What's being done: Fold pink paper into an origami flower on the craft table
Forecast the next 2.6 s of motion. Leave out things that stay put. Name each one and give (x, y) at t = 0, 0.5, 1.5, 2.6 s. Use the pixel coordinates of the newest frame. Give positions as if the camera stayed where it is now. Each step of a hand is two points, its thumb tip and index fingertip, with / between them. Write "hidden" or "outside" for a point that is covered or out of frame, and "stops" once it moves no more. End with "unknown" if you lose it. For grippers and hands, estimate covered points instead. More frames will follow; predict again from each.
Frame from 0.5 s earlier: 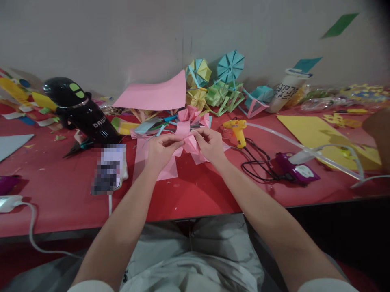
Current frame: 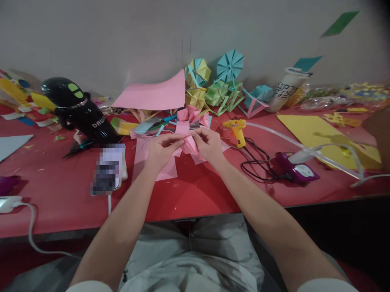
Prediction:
small folded pink paper piece: (189, 144) (188, 145) (183, 146) (182, 148)
right hand: (190, 131)/(190, 138) (188, 133)/(188, 140) (184, 138)/(188, 141) (185, 147)/(190, 152)

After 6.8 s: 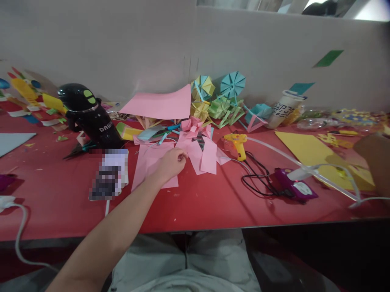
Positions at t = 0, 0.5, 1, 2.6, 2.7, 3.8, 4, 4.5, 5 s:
large pink paper sheet: (155, 167) (155, 167) (155, 167) (164, 168) (166, 167) (190, 160) (187, 159) (176, 156) (184, 141)
left hand: (182, 158)/(189, 159) (178, 157)/(183, 154) (171, 158)/(175, 148) (169, 146)/(169, 148) (170, 146)/(169, 150) (177, 153)/(172, 143) (174, 141)/(176, 143) (171, 148)/(169, 143) (168, 135)/(168, 136)

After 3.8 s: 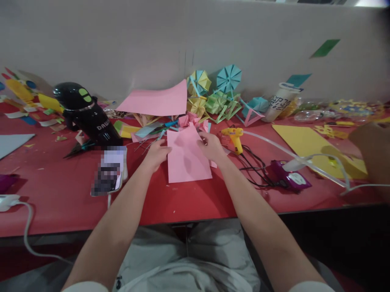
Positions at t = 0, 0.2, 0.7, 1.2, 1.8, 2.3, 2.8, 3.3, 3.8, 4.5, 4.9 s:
large pink paper sheet: (188, 155) (184, 154) (174, 152) (181, 136) (184, 151) (181, 154) (183, 153) stops
left hand: (174, 148)/(170, 139) (171, 137)/(173, 138) (168, 143)/(167, 139) (164, 131)/(165, 132) (175, 141)/(169, 135) (170, 139)/(163, 135) (172, 138)/(165, 136) (159, 133)/(154, 130) (154, 132)/(150, 130) (153, 132)/(148, 131) (152, 132)/(147, 131)
right hand: (197, 141)/(192, 138) (188, 147)/(180, 143) (185, 166)/(168, 145) (186, 144)/(183, 140) (187, 144)/(191, 142) (186, 148)/(186, 141) (186, 142)/(187, 140) (187, 141)/(189, 137) (187, 141)/(190, 137) stops

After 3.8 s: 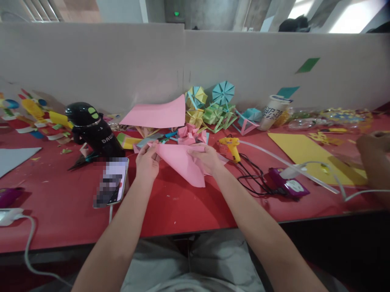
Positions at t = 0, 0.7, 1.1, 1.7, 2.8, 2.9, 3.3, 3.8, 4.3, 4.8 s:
left hand: (156, 144)/(152, 142) (155, 144)/(151, 143) (154, 144)/(150, 144) (154, 143)/(150, 142) (146, 140)/(147, 139) (146, 140)/(146, 139) (139, 138)/(147, 139) (164, 146)/(160, 144) (157, 142)/(154, 142) (153, 141)/(150, 143)

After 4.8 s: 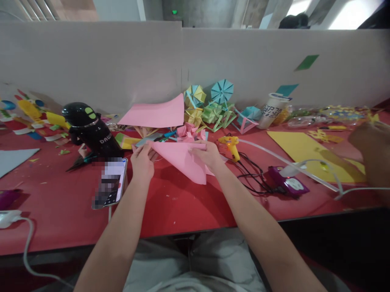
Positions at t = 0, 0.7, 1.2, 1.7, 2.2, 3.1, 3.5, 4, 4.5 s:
large pink paper sheet: (185, 158) (185, 156) (186, 156) (184, 157) (183, 159) (182, 154) (185, 152) (186, 150) (190, 147)
left hand: (151, 141)/(149, 143) (175, 149)/(170, 145) (168, 145)/(167, 150) (164, 143)/(163, 146) (155, 142)/(154, 146) (159, 137)/(160, 141) (170, 146)/(168, 146) (178, 147)/(176, 154) (182, 151)/(179, 159)
right hand: (189, 150)/(190, 147) (192, 148)/(192, 144) (192, 147)/(192, 143) (191, 148)/(191, 144) (189, 150)/(189, 147) (190, 147)/(191, 143) (193, 145)/(195, 141) (195, 142)/(197, 139) (199, 139)/(200, 136)

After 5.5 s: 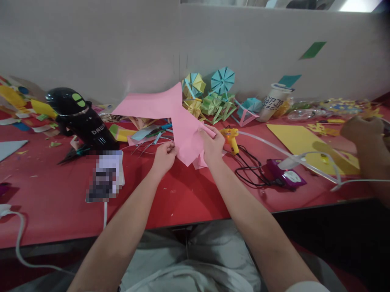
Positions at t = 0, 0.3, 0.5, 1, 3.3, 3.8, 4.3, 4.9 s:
large pink paper sheet: (189, 135) (188, 136) (189, 137) (185, 142) (179, 152) (177, 156) (174, 163) (180, 149)
left hand: (180, 148)/(178, 150) (178, 148)/(176, 151) (179, 149)/(178, 150) (176, 144)/(173, 151) (156, 137)/(156, 139) unknown
right hand: (200, 129)/(201, 126) (200, 130)/(201, 126) (200, 130)/(201, 126) (194, 134)/(194, 132) (186, 142)/(185, 139) (182, 146)/(182, 142) (178, 155)/(178, 152) (188, 144)/(190, 142)

